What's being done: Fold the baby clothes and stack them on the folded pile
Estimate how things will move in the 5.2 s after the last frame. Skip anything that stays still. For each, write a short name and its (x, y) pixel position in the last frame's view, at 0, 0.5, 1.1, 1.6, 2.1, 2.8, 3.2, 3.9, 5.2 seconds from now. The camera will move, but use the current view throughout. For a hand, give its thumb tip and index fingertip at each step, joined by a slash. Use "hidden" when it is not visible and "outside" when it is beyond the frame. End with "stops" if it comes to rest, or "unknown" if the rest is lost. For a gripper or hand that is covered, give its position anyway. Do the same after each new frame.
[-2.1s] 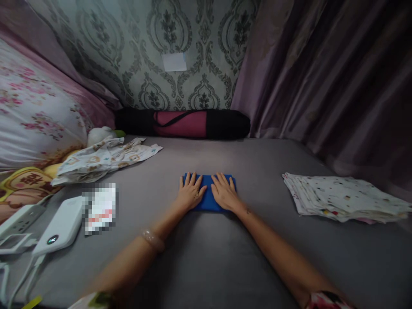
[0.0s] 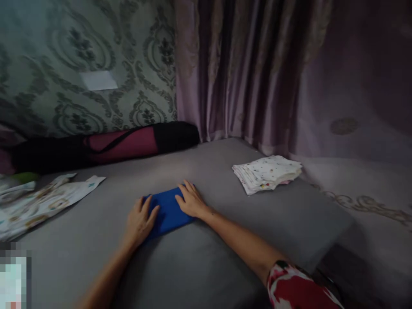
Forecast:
blue baby garment: (167, 212) (170, 213) (172, 209) (168, 204) (172, 199) (173, 197) (172, 200) stops
left hand: (155, 208)/(150, 199) (147, 208)/(141, 215) (148, 199)/(142, 202) (137, 196)/(138, 194) (138, 221)/(148, 215) (166, 201)/(162, 189) (168, 192)/(165, 185) (166, 196)/(161, 187) (133, 204)/(135, 198)
right hand: (179, 196)/(181, 186) (198, 192)/(199, 194) (188, 188)/(193, 189) (192, 182)/(193, 181) (206, 197)/(196, 199) (169, 196)/(169, 185) (169, 195)/(168, 185) (181, 188)/(184, 178) (141, 201)/(146, 189)

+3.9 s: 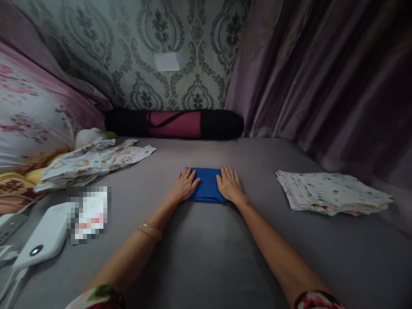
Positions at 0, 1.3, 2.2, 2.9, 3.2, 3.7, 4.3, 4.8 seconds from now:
blue baby garment: (208, 185) (200, 188) (212, 188) (227, 190) (243, 181) (339, 181) (335, 189) (327, 188)
left hand: (202, 180)/(198, 171) (174, 178)/(176, 173) (188, 183)/(183, 189) (191, 175)/(187, 180) unknown
right hand: (217, 177)/(220, 169) (181, 178)/(186, 168) (231, 181)/(233, 186) (230, 183)/(236, 185) (260, 179)/(262, 182) (379, 175)/(371, 177) (370, 180)/(366, 178) (336, 173)/(340, 176)

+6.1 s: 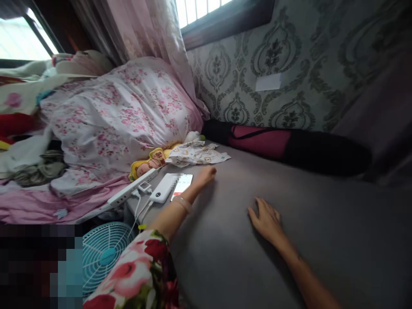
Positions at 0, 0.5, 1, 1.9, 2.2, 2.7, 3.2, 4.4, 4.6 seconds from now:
white lion-print baby shirt: (195, 154) (197, 153) (256, 183) (291, 228) (289, 214) (278, 174) (288, 148) (291, 165) (281, 180)
left hand: (213, 174)/(216, 174) (187, 152)/(186, 151) (292, 172)/(292, 166) (281, 212)/(272, 212) (275, 184)/(273, 184) (280, 115)/(273, 119) (283, 126)/(274, 126) (290, 122)/(286, 128) (287, 132)/(280, 138)
right hand: (252, 208)/(255, 199) (251, 210)/(254, 201) (302, 194)/(313, 176) (350, 217)/(343, 210) (358, 215)/(350, 210) outside unknown

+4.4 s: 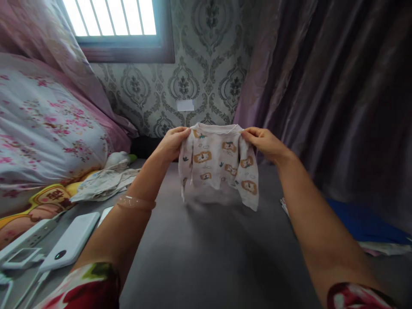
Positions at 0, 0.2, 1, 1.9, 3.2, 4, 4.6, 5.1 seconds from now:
white lion-print baby shirt: (216, 163) (213, 176) (205, 175) (208, 219) (206, 212) stops
left hand: (195, 134)/(194, 138) (195, 140)/(193, 145) (157, 134)/(162, 126) (190, 180)/(188, 183) (210, 179)/(210, 180) (229, 186)/(230, 187) (234, 194)/(233, 186) (231, 195)/(231, 185)
right hand: (237, 136)/(238, 142) (238, 141)/(240, 145) (256, 140)/(250, 138) (223, 182)/(223, 183) (241, 192)/(249, 202) (264, 191)/(267, 191) (275, 192)/(273, 190) (227, 186)/(228, 182)

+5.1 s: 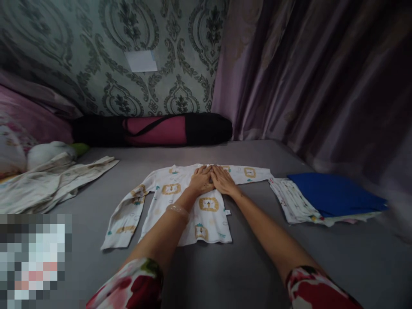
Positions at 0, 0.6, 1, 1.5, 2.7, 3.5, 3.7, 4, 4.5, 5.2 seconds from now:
left hand: (216, 182)/(216, 169) (222, 183)/(217, 170) (135, 198)/(127, 195) (88, 204)/(94, 202) (83, 189)/(77, 183) (108, 176)/(111, 171) (152, 172)/(155, 170) (134, 182)/(132, 175) (113, 184)/(115, 180) (176, 175)/(175, 166)
right hand: (211, 173)/(212, 166) (247, 168)/(248, 164) (228, 164)/(229, 158) (154, 175)/(153, 169) (157, 167)/(157, 166) (148, 178)/(153, 169) (151, 180)/(152, 169) (148, 179)/(152, 169) (148, 177)/(152, 168) (195, 171)/(197, 162)

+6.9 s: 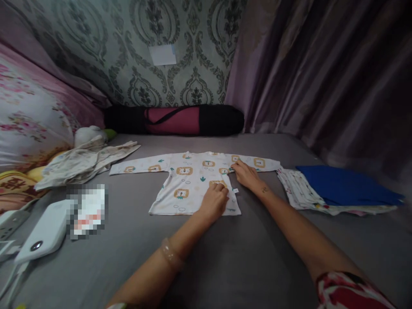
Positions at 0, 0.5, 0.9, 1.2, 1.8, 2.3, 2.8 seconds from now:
left hand: (228, 198)/(228, 197) (243, 211)/(238, 194) (254, 250)/(256, 230) (204, 203)/(210, 200) unknown
right hand: (238, 170)/(231, 168) (237, 167)/(232, 167) (207, 178)/(208, 167) (211, 199)/(207, 185) (179, 174)/(173, 171) (165, 181)/(174, 168) (164, 185)/(168, 172)

